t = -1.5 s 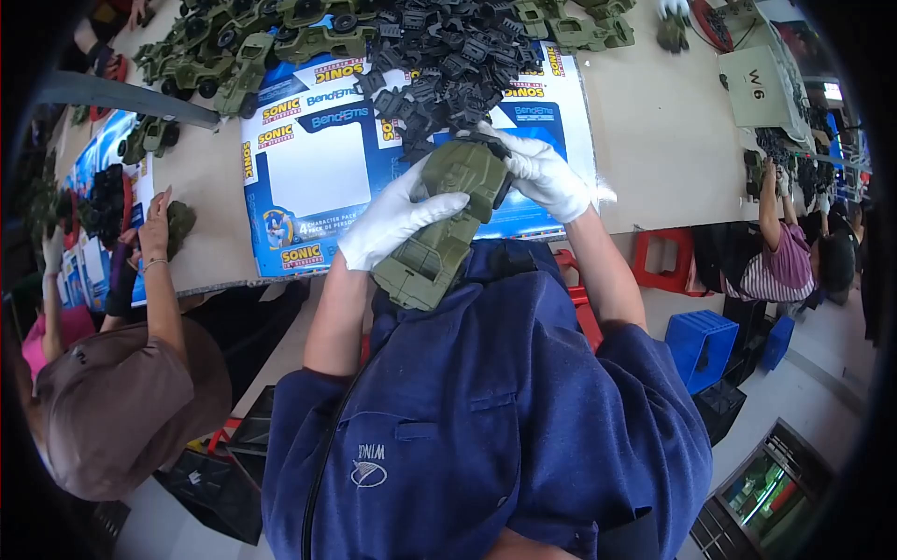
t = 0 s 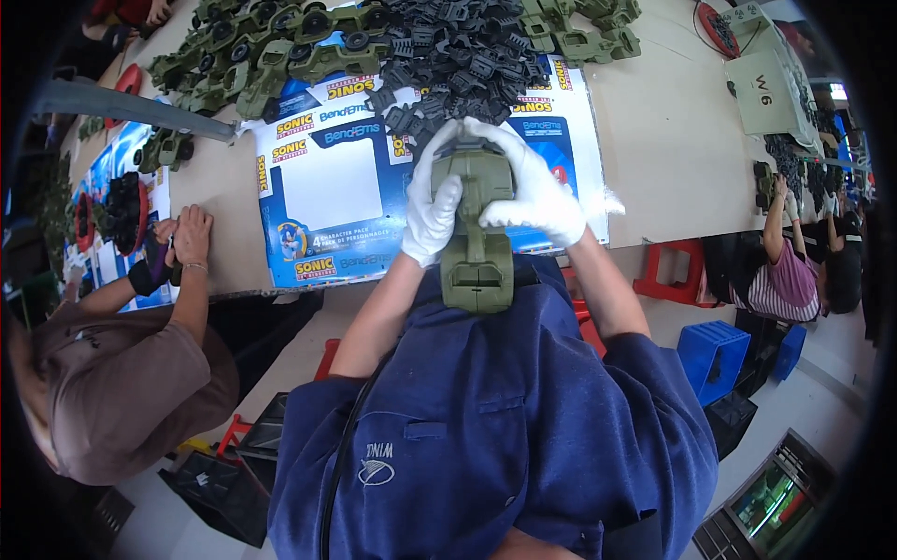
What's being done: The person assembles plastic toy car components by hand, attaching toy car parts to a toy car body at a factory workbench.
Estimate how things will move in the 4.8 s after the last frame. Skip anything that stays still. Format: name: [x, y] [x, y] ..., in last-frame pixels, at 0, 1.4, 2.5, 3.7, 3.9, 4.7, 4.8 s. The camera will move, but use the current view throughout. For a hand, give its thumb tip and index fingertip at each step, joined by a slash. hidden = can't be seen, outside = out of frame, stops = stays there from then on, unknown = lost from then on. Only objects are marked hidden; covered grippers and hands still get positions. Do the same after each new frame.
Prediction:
green toy jeep: [475, 227] [670, 97] [670, 97] [670, 97] [670, 97] hidden hidden
green toy jeep: [338, 57] [337, 91] [365, 191] [431, 205] [445, 225] [464, 235] [463, 235]
black plastic grille piece: hidden hidden hidden [539, 193] [533, 170] [510, 155] [511, 155]
left hand: [459, 183]/[445, 123] [344, 99]/[327, 65] [383, 220]/[358, 161] [441, 196]/[422, 167] [463, 221]/[452, 173] [490, 222]/[474, 177] [491, 223]/[473, 177]
right hand: [476, 223]/[470, 130] [500, 167]/[511, 145] [549, 166]/[540, 154] [536, 206]/[547, 174] [535, 173]/[537, 156] [541, 175]/[502, 138] [541, 181]/[503, 138]

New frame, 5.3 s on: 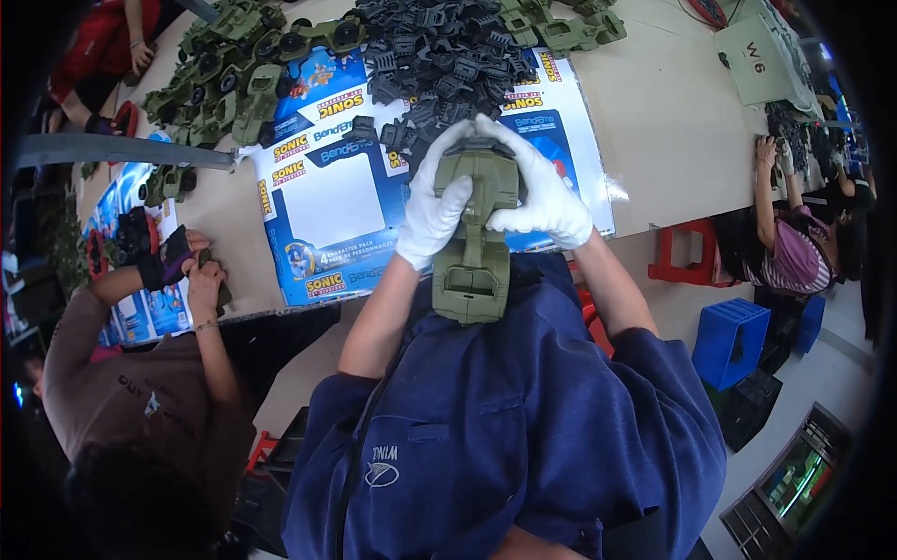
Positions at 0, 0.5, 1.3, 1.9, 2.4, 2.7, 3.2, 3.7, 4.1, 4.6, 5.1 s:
green toy jeep: [474, 231] [470, 257] [674, 103] stops
green toy jeep: [256, 102] [256, 102] [302, 167] [392, 223] [406, 235] [422, 230] [451, 234] [464, 246] [492, 252] [519, 304] [527, 291]
black plastic grille piece: [478, 143] [470, 176] hidden hidden hidden hidden hidden hidden hidden hidden hidden
black plastic grille piece: hidden hidden hidden [497, 150] [545, 179] [544, 197] [497, 159] [499, 167] [488, 160] [498, 197] [501, 186]
left hand: [473, 185]/[451, 123] [458, 184]/[464, 172] [339, 159]/[288, 170] [411, 234]/[370, 176] [433, 231]/[393, 190] [450, 225]/[414, 183] [475, 225]/[463, 182] [499, 234]/[465, 196] [528, 215]/[459, 185] [519, 219]/[486, 188] [522, 204]/[505, 178]
right hand: [486, 231]/[482, 124] [471, 232]/[483, 165] [524, 173]/[524, 156] [497, 167]/[501, 138] [557, 185]/[546, 166] [537, 220]/[541, 178] [516, 165]/[492, 141] [524, 177]/[494, 158] [523, 227]/[476, 146] [536, 258]/[497, 158] [539, 216]/[523, 152]

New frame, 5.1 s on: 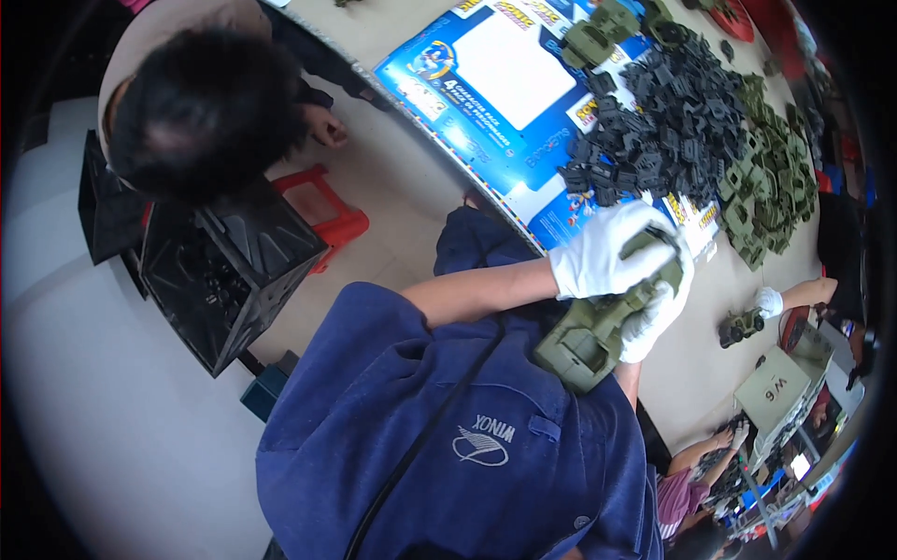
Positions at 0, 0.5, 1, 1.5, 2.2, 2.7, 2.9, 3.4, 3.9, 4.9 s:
green toy jeep: [611, 308] [603, 305] [644, 285] [675, 298] [601, 253] [623, 269] [623, 263] [658, 252] [651, 249] [649, 254]
black plastic grille piece: [659, 232] [647, 237] [681, 223] [716, 259] [617, 302] [640, 303] [629, 296] [698, 214] [695, 211] [707, 217]
left hand: [662, 259]/[668, 233] [634, 250]/[643, 222] [665, 299]/[671, 198] [660, 335]/[692, 280] [548, 262]/[593, 230] [548, 283]/[593, 230] [545, 280]/[591, 214] [624, 201]/[645, 207] [651, 191]/[650, 208] [682, 228]/[676, 192]
right hand: [663, 280]/[680, 236] [649, 284]/[665, 227] [697, 277]/[690, 222] [725, 315]/[726, 245] [602, 288]/[591, 310] [644, 313]/[620, 321] [649, 299]/[620, 304] [743, 242]/[701, 202] [681, 245]/[694, 203] [728, 232]/[711, 205]

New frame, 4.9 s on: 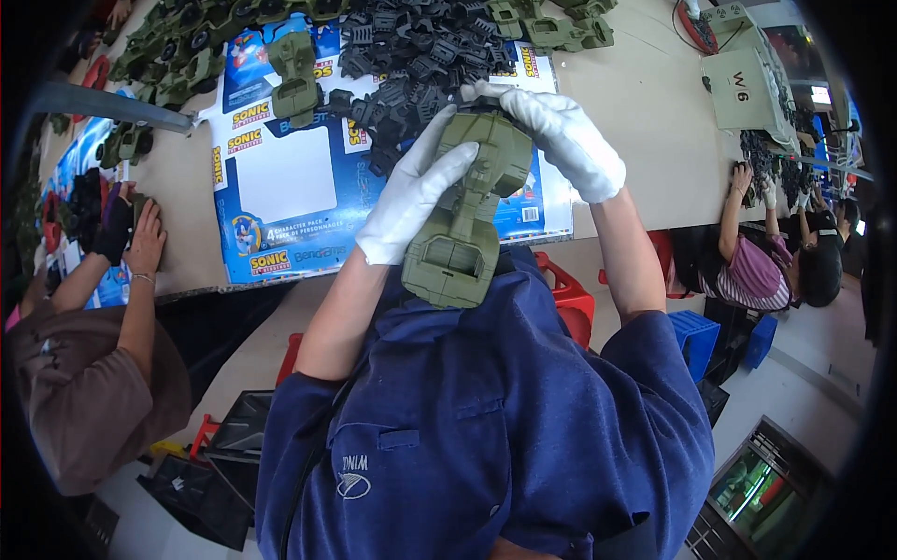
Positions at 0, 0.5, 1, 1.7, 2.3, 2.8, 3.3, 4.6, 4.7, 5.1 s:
green toy jeep: [469, 207] [463, 219] [464, 226] [455, 242] [442, 247] [624, 100] [658, 114] hidden hidden hidden
green toy jeep: [294, 77] [294, 77] [294, 77] [294, 77] [294, 77] [291, 69] [309, 190] [390, 244] [391, 245] [388, 232]
black plastic grille piece: [485, 105] [479, 117] [484, 124] [466, 145] [450, 158] hidden hidden hidden hidden hidden
black plastic grille piece: hidden hidden hidden hidden hidden [478, 140] [478, 148] [445, 148] [445, 149] [437, 136]
left hand: [472, 149]/[452, 113] [458, 155]/[443, 126] [457, 163]/[449, 136] [456, 187]/[428, 134] [444, 178]/[444, 151] [320, 91]/[277, 79] [326, 209]/[272, 180] [422, 224]/[403, 170] [424, 222]/[405, 171] [427, 207]/[404, 156]
right hand: [512, 91]/[479, 90] [501, 106]/[473, 110] [507, 113]/[481, 120] [470, 243]/[473, 133] [456, 194]/[467, 145] [586, 149]/[612, 146] [476, 149]/[483, 132] [469, 158]/[433, 131] [468, 166]/[433, 136] [456, 188]/[426, 130]

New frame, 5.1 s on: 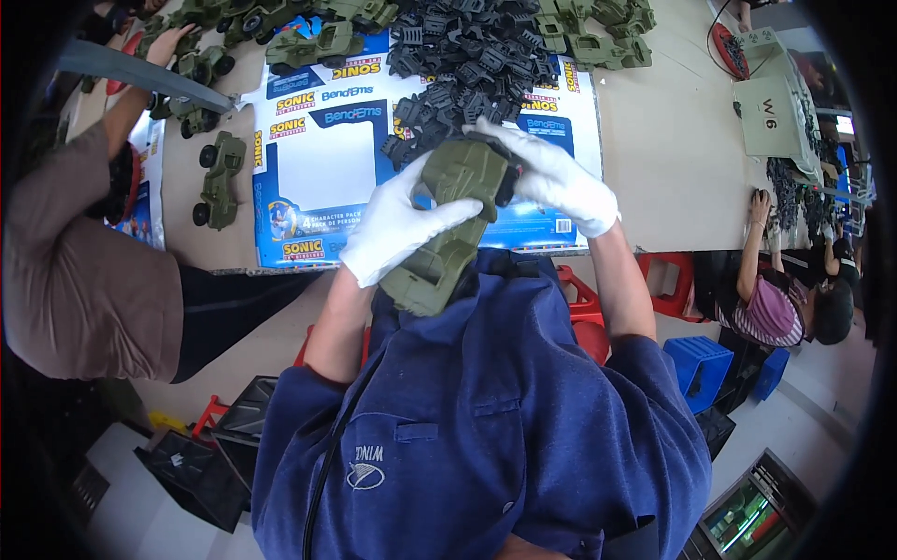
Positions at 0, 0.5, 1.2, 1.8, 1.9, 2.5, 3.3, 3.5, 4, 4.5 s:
green toy jeep: [448, 224] [476, 228] [615, 128] [721, 90] [721, 90] [721, 90] hidden hidden hidden hidden
green toy jeep: [220, 179] [220, 179] [218, 174] [389, 195] [392, 198] [395, 203] [433, 204] [365, 199] [349, 194] [367, 202]
black plastic grille piece: [488, 141] [471, 148] hidden hidden hidden hidden hidden hidden hidden hidden
black plastic grille piece: hidden hidden hidden [508, 143] [508, 142] [506, 141] [484, 142] [494, 144] [566, 162] [531, 167]
left hand: [475, 208]/[454, 158] [458, 210]/[461, 125] [259, 157]/[221, 150] [399, 214]/[369, 177] [408, 214]/[371, 175] [410, 203]/[396, 171] [446, 226]/[443, 154] [370, 192]/[368, 175] [363, 223]/[347, 165] [364, 236]/[360, 175]
right hand: [503, 193]/[478, 134] [456, 231]/[490, 130] [646, 156]/[653, 157] [500, 149]/[506, 138] [502, 149]/[507, 143] [493, 145]/[502, 134] [500, 181]/[471, 128] [498, 150]/[486, 129] [562, 164]/[564, 147] [553, 173]/[538, 145]

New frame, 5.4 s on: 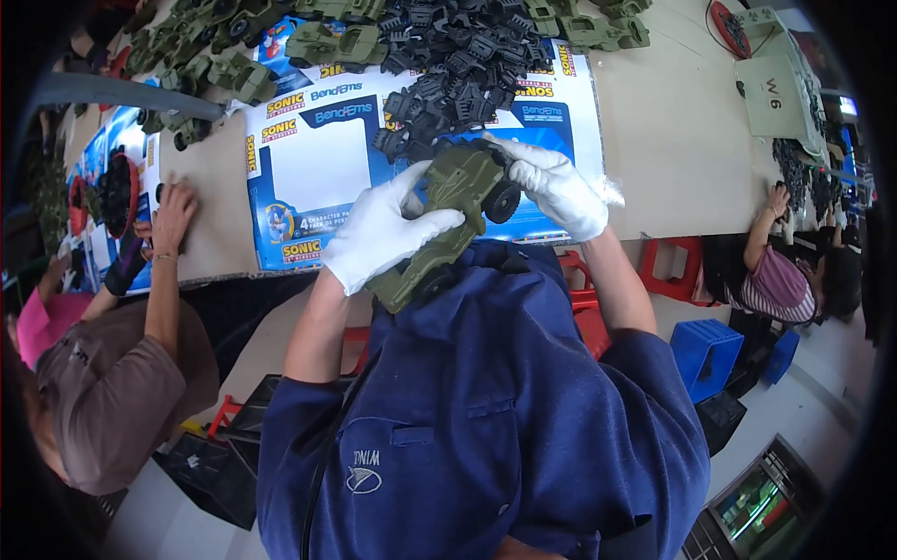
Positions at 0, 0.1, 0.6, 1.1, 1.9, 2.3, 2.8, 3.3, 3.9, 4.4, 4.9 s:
green toy jeep: [442, 224] [442, 224] [459, 205] [472, 231] [631, 125] [669, 110] [669, 110] hidden hidden hidden hidden
green toy jeep: [336, 45] [336, 45] [336, 45] [336, 45] [345, 43] [319, 63] [409, 199] [443, 221] [454, 221] [461, 210] [467, 228]
black plastic grille piece: [491, 148] [492, 149] [491, 128] [474, 134] hidden hidden hidden hidden hidden hidden hidden
black plastic grille piece: hidden hidden hidden hidden [477, 161] [478, 158] [511, 135] [491, 140] [496, 133] [491, 125] [470, 146]
left hand: [458, 218]/[430, 170] [460, 217]/[430, 169] [477, 200]/[435, 150] [472, 170]/[461, 120] [338, 33]/[296, 57] [317, 43]/[285, 59] [420, 191]/[405, 143] [464, 210]/[454, 147] [485, 201]/[465, 154] [497, 192]/[465, 141] [457, 160]/[464, 142]
right hand: [513, 166]/[491, 139] [515, 168]/[494, 140] [491, 205]/[498, 116] [467, 209]/[484, 105] [628, 136]/[654, 130] [483, 170]/[498, 144] [515, 132]/[522, 125] [510, 159]/[483, 125] [531, 150]/[498, 117] [500, 188]/[495, 110] [463, 213]/[482, 133]

